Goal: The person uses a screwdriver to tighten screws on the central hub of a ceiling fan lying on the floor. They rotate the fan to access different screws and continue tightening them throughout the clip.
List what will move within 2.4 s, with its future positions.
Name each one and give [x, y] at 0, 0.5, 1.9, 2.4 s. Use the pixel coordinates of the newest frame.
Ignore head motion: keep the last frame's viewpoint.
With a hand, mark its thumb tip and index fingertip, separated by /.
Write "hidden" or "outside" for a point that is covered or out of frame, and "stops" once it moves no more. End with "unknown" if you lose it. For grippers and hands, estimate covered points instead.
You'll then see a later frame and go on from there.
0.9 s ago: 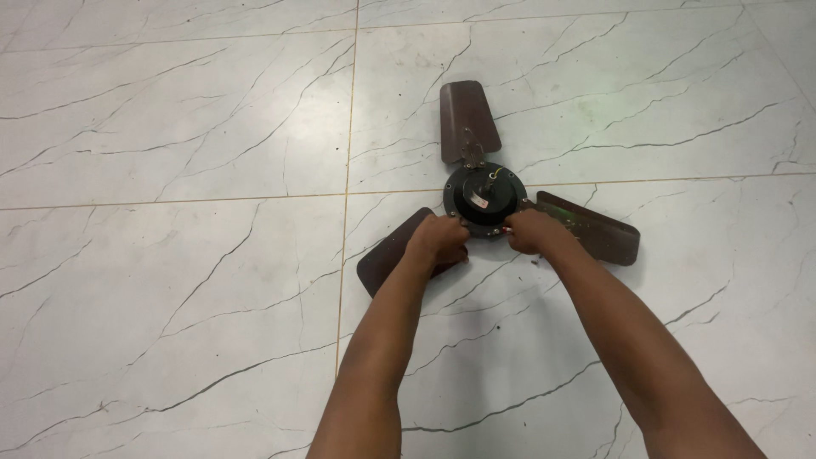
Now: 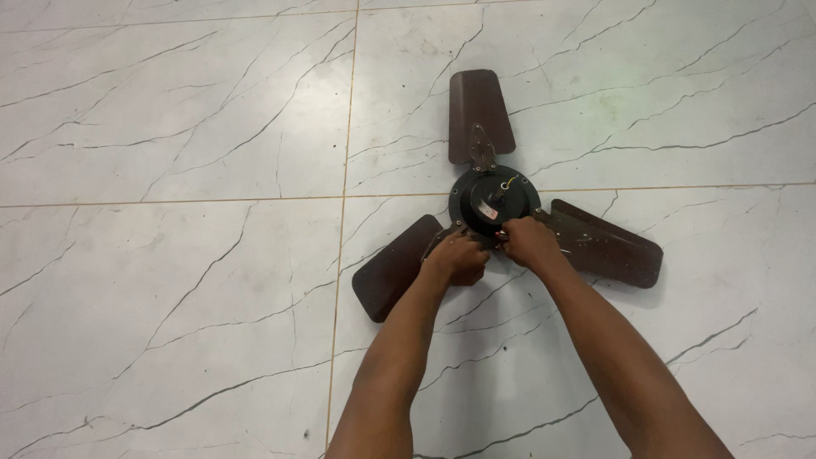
small screwdriver: [507, 235] [509, 234] [541, 264] [560, 271]
left hand: [477, 264]/[475, 264] [470, 271]/[472, 268] [463, 281]/[467, 274] [476, 290]/[478, 281]
right hand: [503, 246]/[506, 237] [503, 244]/[513, 233] [532, 268]/[531, 265] [548, 272]/[542, 267]

